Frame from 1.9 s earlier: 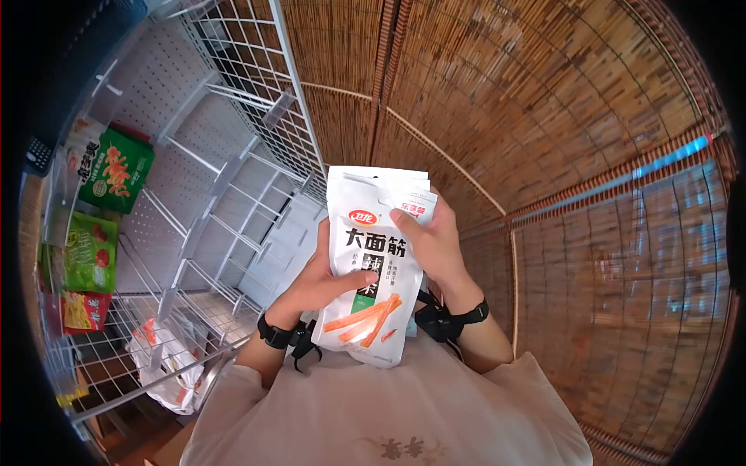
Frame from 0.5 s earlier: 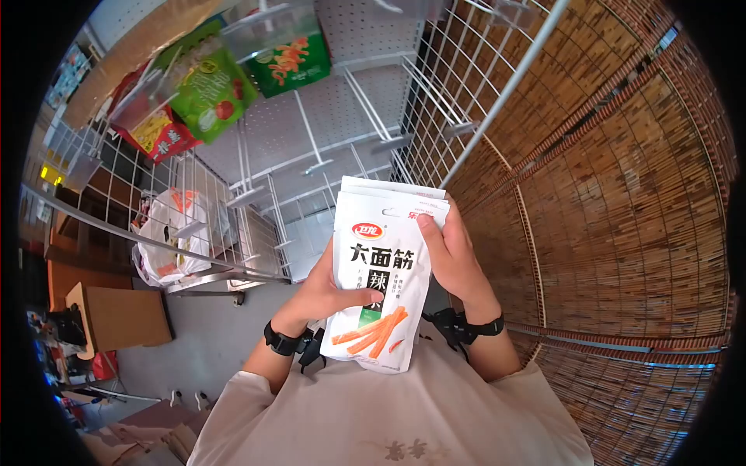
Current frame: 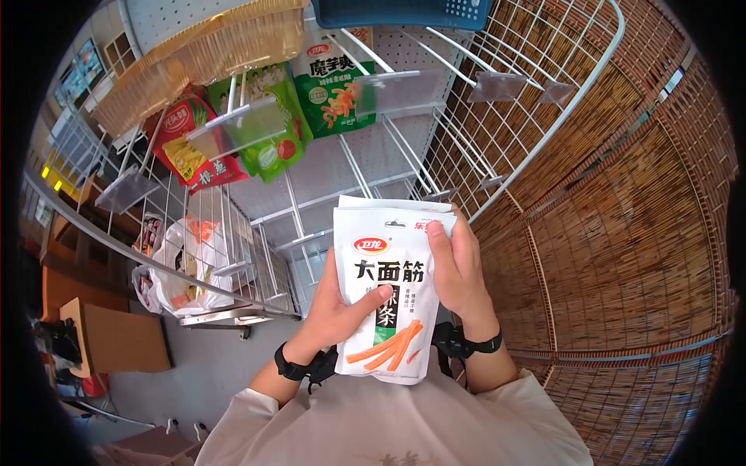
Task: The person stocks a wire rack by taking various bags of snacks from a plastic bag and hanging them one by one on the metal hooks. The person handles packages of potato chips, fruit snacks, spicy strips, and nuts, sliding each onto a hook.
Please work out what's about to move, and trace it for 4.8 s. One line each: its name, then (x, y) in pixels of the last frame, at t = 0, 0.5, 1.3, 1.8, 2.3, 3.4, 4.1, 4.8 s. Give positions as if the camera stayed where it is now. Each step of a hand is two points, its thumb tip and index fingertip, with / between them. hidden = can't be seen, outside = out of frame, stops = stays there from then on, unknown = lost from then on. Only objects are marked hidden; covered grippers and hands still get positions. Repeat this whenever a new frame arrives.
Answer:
white spicy strip packet with green label: (388, 294) (419, 235) (434, 274) (438, 279) (446, 245) (465, 160) (452, 128) (402, 65)
left hand: (387, 290)/(364, 244) (421, 226)/(395, 193) (432, 257)/(414, 242) (435, 261)/(421, 239) (431, 209)/(429, 202) (440, 125)/(434, 134) (420, 121)/(418, 134) (408, 143)/(398, 141)
right hand: (436, 225)/(431, 211) (454, 169)/(448, 160) (467, 221)/(465, 220) (474, 223)/(470, 219) (485, 184)/(485, 174) (484, 104)/(481, 94) (453, 65)/(450, 63) (437, 47)/(451, 40)

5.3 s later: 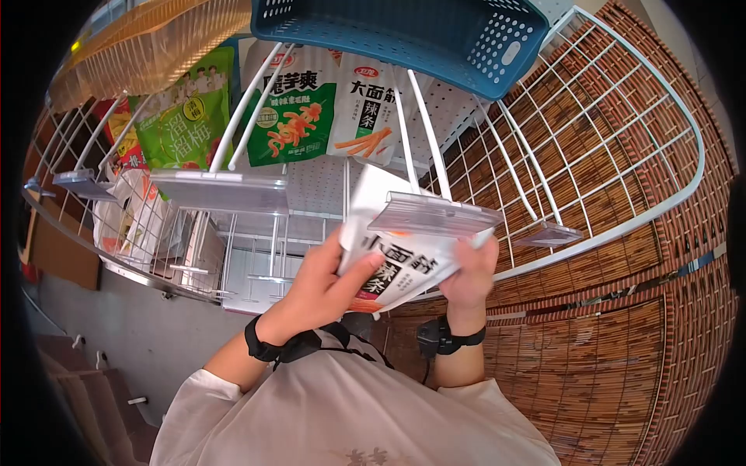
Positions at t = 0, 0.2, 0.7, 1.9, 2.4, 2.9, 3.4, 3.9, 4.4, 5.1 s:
white spicy strip packet with pink label: (396, 250) (387, 233) (400, 244) (368, 123) stops
clear bag of nuts: hidden hidden hidden (126, 212) (126, 212) (134, 201) (94, 219) (60, 249) (55, 273) (58, 338)
clear bag of nuts: hidden hidden hidden hidden hidden hidden (109, 199) (109, 199) (105, 213) (100, 235)
left hand: (380, 260)/(382, 231) (367, 243)/(366, 218) (378, 263)/(377, 233) (114, 392)/(112, 390) (103, 392)/(105, 389) (58, 316)/(61, 316) (53, 269)/(58, 264) (58, 257)/(65, 251) (46, 262)/(52, 262) (49, 332)/(53, 327)
right hand: (463, 243)/(446, 210) (426, 227)/(434, 199) (452, 230)/(449, 219) (316, 229)/(326, 222) (102, 299)/(99, 290) (131, 218)/(135, 215) (94, 227)/(96, 226) (64, 220)/(64, 216) (147, 223)/(139, 213) (108, 237)/(107, 224)

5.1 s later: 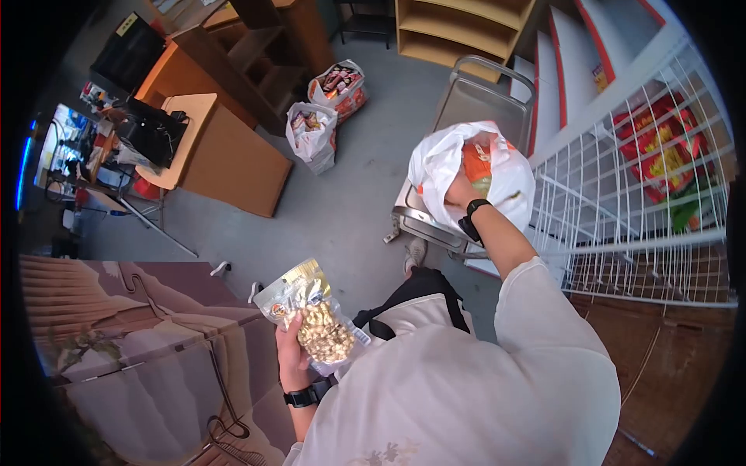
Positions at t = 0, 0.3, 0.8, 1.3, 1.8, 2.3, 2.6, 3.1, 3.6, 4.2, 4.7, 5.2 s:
clear bag of nuts: (312, 319) (329, 322) (525, 398) (616, 407) (668, 367) (699, 317) (706, 296) (712, 287) (718, 285) (717, 284) (715, 257) (712, 228)
clear bag of nuts: (476, 187) (482, 202) (567, 378) (644, 382) hidden hidden hidden hidden hidden hidden hidden hidden
left hand: (300, 316)/(302, 304) (314, 322)/(319, 310) (519, 405)/(534, 393) (622, 403)/(622, 399) (677, 363)/(688, 337) (713, 300)/(712, 296) (719, 280)/(719, 273) (725, 282)/(724, 278) unknown
right hand: (435, 182)/(432, 165) (506, 208)/(504, 202) (576, 380)/(573, 375) (640, 419)/(643, 399) (685, 365)/(685, 360) (715, 313)/(714, 308) (722, 290)/(720, 284) (720, 296)/(720, 292) (724, 298)/(724, 293) (725, 296)/(724, 289) (721, 267)/(719, 260) (701, 302)/(705, 294)

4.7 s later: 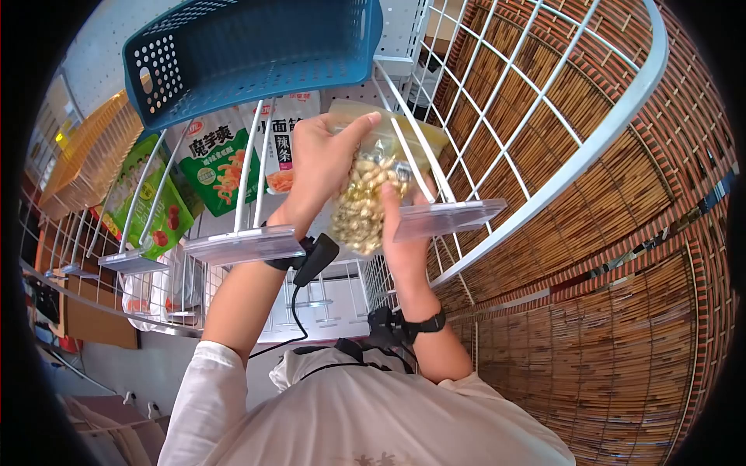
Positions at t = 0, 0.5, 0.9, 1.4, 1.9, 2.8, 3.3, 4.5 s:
clear bag of nuts: (375, 181) (381, 136) (380, 137) (361, 160) stops
orange snack bag: (84, 341) (84, 341) (84, 341) (84, 341) (84, 341) (122, 270) (71, 312) (147, 423)
left hand: (374, 119)/(369, 121) (361, 80)/(343, 83) (363, 101)/(332, 90) (219, 320)/(232, 282) outside (110, 378)/(111, 379) (94, 339)/(97, 331) (162, 396)/(170, 398)
right hand: (385, 184)/(410, 169) (377, 294)/(381, 271) (359, 329)/(353, 318) (237, 366)/(235, 360) (152, 376)/(154, 375) (148, 283)/(150, 269) (105, 311)/(109, 308) (184, 417)/(190, 412)

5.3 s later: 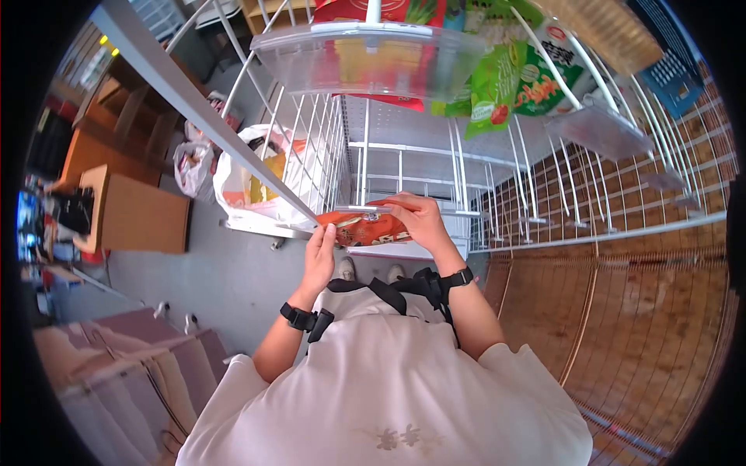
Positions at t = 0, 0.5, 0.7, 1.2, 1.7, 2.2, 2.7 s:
orange snack bag: (367, 225) (369, 215) (368, 215) (388, 116) (355, 120) stops
olive-yellow snack bag: (268, 177) (268, 177) (268, 177) (268, 177) (268, 177) (292, 171) (258, 145)
left hand: (332, 225)/(344, 225) (328, 221)/(336, 214) (333, 229)/(332, 219) (253, 334)/(258, 324) (189, 353)/(196, 348) (159, 315)/(165, 313) (157, 265)/(163, 259)
right hand: (388, 207)/(382, 200) (379, 190)/(377, 184) (378, 177)/(376, 174) (386, 91)/(400, 84) (296, 253)/(294, 250) (286, 189)/(283, 170) (259, 172)/(262, 171)

